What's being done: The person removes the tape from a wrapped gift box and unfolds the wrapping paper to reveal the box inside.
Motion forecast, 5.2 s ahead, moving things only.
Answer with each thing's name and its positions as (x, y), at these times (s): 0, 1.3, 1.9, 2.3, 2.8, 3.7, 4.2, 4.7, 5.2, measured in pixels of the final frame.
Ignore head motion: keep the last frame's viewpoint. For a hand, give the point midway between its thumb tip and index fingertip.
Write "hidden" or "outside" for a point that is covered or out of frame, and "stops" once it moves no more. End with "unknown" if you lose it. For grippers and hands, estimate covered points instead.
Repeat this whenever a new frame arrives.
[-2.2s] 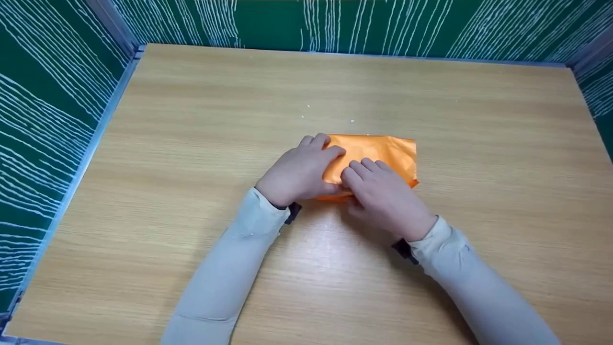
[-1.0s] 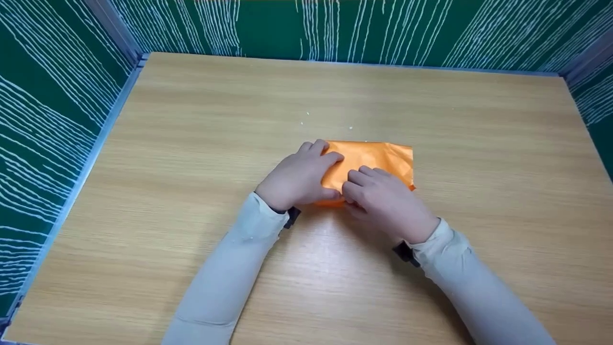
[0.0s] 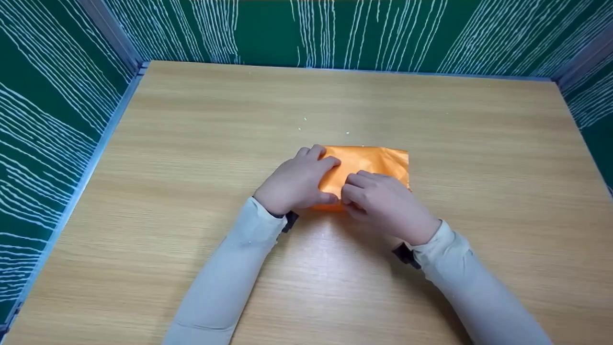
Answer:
orange wrapping paper with pale yellow underside: (352, 177) (353, 177) (352, 177) (352, 178) (352, 177) (352, 177) (352, 172) (349, 169) (346, 161)
left hand: (351, 179) (351, 179) (351, 179) (352, 179) (352, 179) (354, 174) (348, 162) (325, 178) (334, 137)
right hand: (365, 200) (360, 201) (367, 198) (362, 197) (363, 199) (381, 194) (387, 149) (384, 138) (383, 148)

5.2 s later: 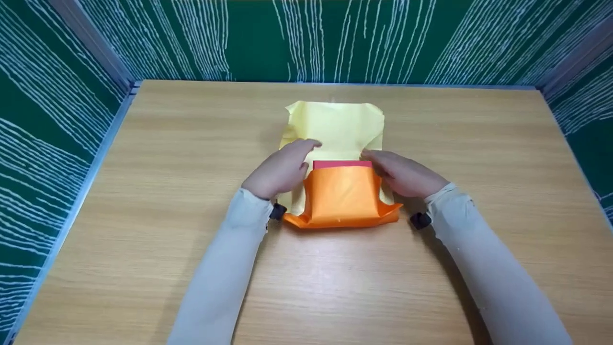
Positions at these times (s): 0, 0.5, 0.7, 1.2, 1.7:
orange wrapping paper with pale yellow underside: (339, 176) (338, 179) (340, 187) (341, 204) (342, 209)
left hand: (326, 154) (324, 157) (321, 169) (321, 215) (322, 226)
right hand: (374, 162) (386, 178) (388, 182) (389, 199) (390, 207)

